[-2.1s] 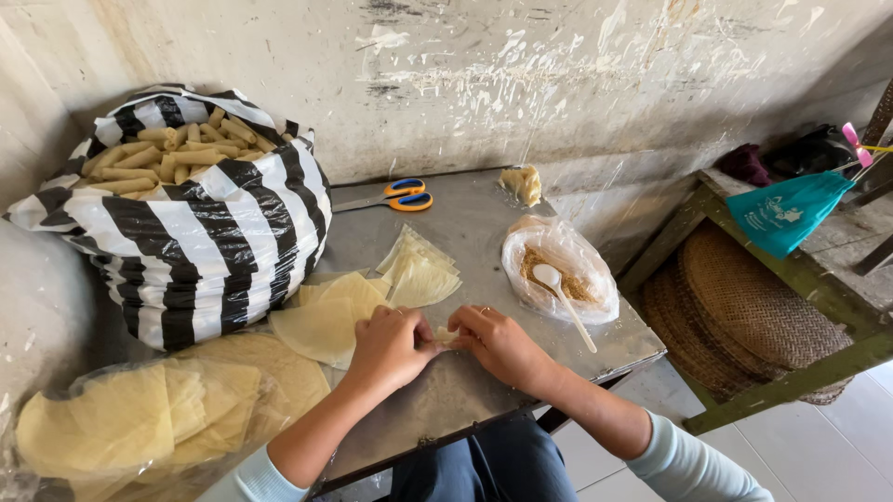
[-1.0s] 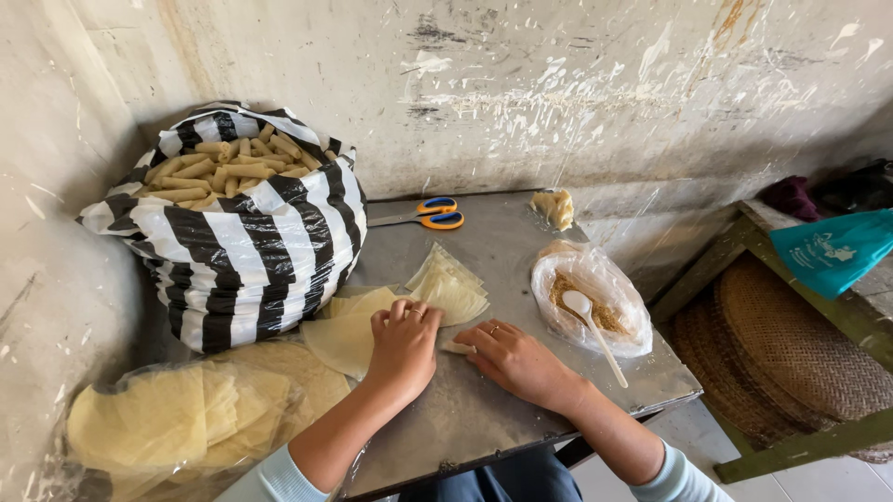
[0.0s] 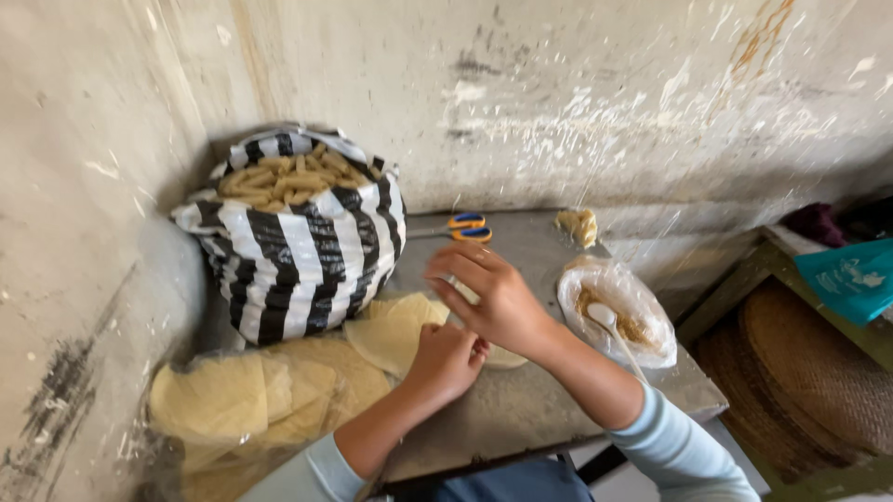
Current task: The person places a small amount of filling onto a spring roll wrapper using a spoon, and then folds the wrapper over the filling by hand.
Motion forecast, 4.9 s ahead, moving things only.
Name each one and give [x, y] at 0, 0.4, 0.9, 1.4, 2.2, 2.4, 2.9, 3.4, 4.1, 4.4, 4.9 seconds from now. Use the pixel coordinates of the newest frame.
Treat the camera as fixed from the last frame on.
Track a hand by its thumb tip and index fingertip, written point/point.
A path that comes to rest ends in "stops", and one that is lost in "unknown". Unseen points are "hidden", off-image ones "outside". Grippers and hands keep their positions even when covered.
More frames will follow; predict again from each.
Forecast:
white plastic spoon: [615, 335] [615, 335] [615, 335] [615, 335] [634, 321] [634, 323] [644, 328] [564, 380] [594, 353] [621, 337] [622, 341]
spring roll wrapper: [505, 357] [497, 342] [508, 341] [540, 383] [536, 383] [535, 376] stops
left hand: [481, 353]/[481, 351] [465, 344]/[471, 337] [464, 354]/[472, 352] [510, 398]/[486, 378] [513, 395]/[497, 385] [511, 386]/[494, 381] [504, 388]/[494, 367] [499, 389]/[498, 365] [502, 389]/[505, 364] [520, 414]/[515, 372] [511, 412]/[514, 393]
right hand: [440, 287]/[435, 272] [499, 379]/[498, 367] [573, 300]/[568, 297] [667, 363]/[654, 339] [671, 336]/[664, 330] [684, 332]/[672, 330] [723, 340]/[696, 341] [632, 377]/[609, 377] [663, 388]/[650, 383] [638, 370]/[642, 347] [545, 389]/[554, 373]

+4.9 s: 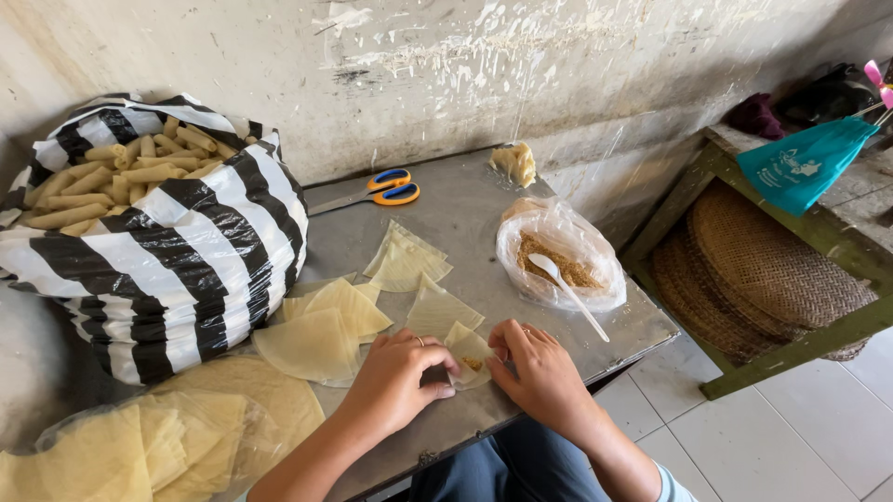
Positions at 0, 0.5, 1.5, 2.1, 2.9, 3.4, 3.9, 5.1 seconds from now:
spring roll wrapper: [469, 357] [465, 355] [462, 347] [460, 347] [462, 337] [463, 330] outside hidden
spring roll wrapper: [440, 308] [440, 308] [440, 308] [440, 308] [440, 308] [440, 308] [472, 344] [470, 349]
left hand: [454, 395]/[455, 372] [454, 383]/[450, 375] [457, 379]/[444, 362] [452, 362]/[441, 358] [431, 335]/[420, 309] [431, 353]/[424, 324] [469, 393]/[471, 364] [439, 357]/[425, 339]
right hand: [488, 361]/[496, 342] [477, 369]/[470, 351] [473, 369]/[473, 357] [469, 362]/[470, 351] [492, 373]/[464, 335] [483, 331]/[472, 306] [270, 66]/[257, 24] [593, 294]/[589, 281]

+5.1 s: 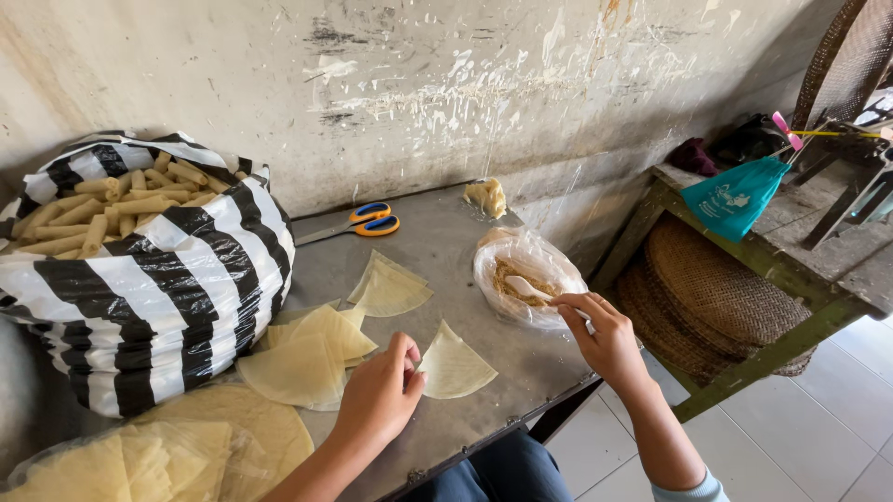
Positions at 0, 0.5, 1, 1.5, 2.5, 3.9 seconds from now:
white plastic spoon: [539, 294] [545, 298] [560, 299] [531, 327] [542, 290] [533, 306]
spring roll wrapper: [453, 365] [452, 363] [451, 362] [452, 361] [452, 363] [444, 350]
left hand: [424, 376]/[410, 359] [421, 375]/[411, 358] [421, 374]/[411, 356] [431, 380]/[420, 350] [429, 380]/[424, 347] [431, 380]/[426, 372]
right hand: [561, 310]/[557, 299] [583, 298]/[570, 297] [601, 299]/[586, 297] [588, 323]/[570, 324] [562, 324]/[559, 306] [452, 390]/[446, 373]

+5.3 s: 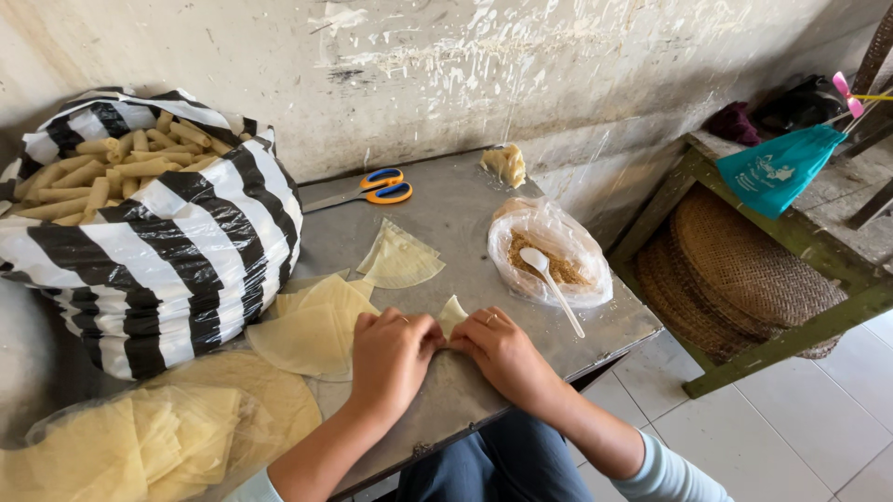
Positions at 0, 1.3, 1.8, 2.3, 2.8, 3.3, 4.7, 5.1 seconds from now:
white plastic spoon: [550, 282] [550, 282] [550, 282] [550, 282] [550, 282] [550, 282] [562, 267] [513, 310]
spring roll wrapper: [451, 322] [450, 318] [453, 310] [525, 25] hidden hidden hidden hidden
spring roll wrapper: [399, 257] [399, 257] [399, 257] [422, 290] [441, 312] [448, 327] stops
left hand: [440, 339]/[436, 337] [410, 315]/[401, 290] [419, 323]/[397, 285] [429, 327]/[405, 314] [441, 358]/[424, 343] [420, 324]/[394, 317] [423, 343]/[411, 322] [422, 343]/[409, 320]
right hand: [452, 347]/[455, 337] [484, 307]/[451, 271] [474, 310]/[458, 284] [503, 85]/[531, 69] [412, 227]/[409, 196] [580, 339]/[549, 309] [613, 277]/[596, 271] [573, 320]/[556, 313]

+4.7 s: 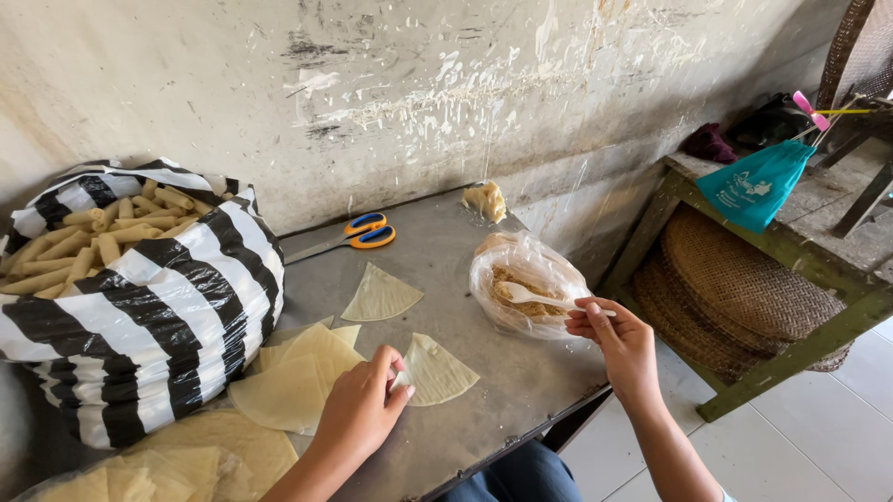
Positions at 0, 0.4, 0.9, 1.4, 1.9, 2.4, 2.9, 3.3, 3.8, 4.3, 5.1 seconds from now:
white plastic spoon: [544, 300] [498, 347] [470, 378] [526, 294] [524, 307] stops
spring roll wrapper: [435, 372] [433, 373] [431, 371] [433, 373] [432, 370] [420, 367] [411, 359] [416, 361] [419, 361] [421, 362] [423, 390]
left hand: [409, 388]/[395, 368] [408, 389]/[393, 365] [400, 390]/[393, 365] [412, 391]/[404, 363] [417, 411]/[416, 394] [416, 390]/[411, 385] [417, 379]/[401, 361] [421, 391]/[407, 382] [415, 373]/[403, 376] [409, 374]/[405, 375] [423, 407]/[396, 391]
right hand: [594, 306]/[579, 301] [558, 354]/[542, 347] [536, 398]/[520, 386] [556, 344]/[551, 314] [458, 382]/[468, 364] [430, 408]/[427, 387] [425, 378]/[422, 355] [428, 384]/[425, 371] [431, 375]/[435, 366] [443, 386]/[432, 374] [453, 404]/[435, 391]

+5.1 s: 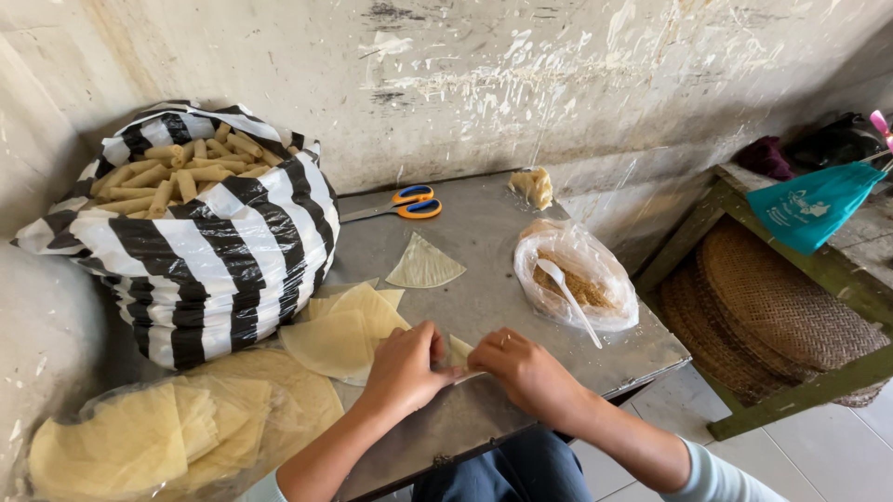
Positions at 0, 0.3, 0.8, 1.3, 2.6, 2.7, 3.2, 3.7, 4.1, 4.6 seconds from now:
white plastic spoon: [568, 293] [568, 293] [568, 293] hidden [578, 283] [579, 284] [580, 278] [601, 301] [553, 306] [504, 333]
spring roll wrapper: [462, 358] [454, 357] [449, 328] [466, 25] hidden hidden hidden hidden hidden hidden
spring roll wrapper: [423, 265] [423, 265] [423, 265] [427, 265] [482, 324] [476, 329] [477, 332] [477, 333] [473, 329] [468, 326]
left hand: [459, 375]/[434, 357] [431, 320]/[419, 294] [415, 311]/[410, 282] [421, 287]/[396, 268] [458, 312]/[455, 296] [447, 322]/[442, 306] [449, 334]/[438, 316] [447, 331]/[437, 312] [437, 330]/[428, 308] [439, 337]/[435, 312]
right hand: [490, 375]/[475, 360] [493, 366]/[454, 329] [474, 335]/[446, 316] [465, 84]/[483, 69] [602, 316]/[597, 302] [608, 312]/[603, 301] [622, 289]/[607, 282] [635, 302]/[626, 291] [620, 317]/[596, 312] [568, 344]/[550, 337]

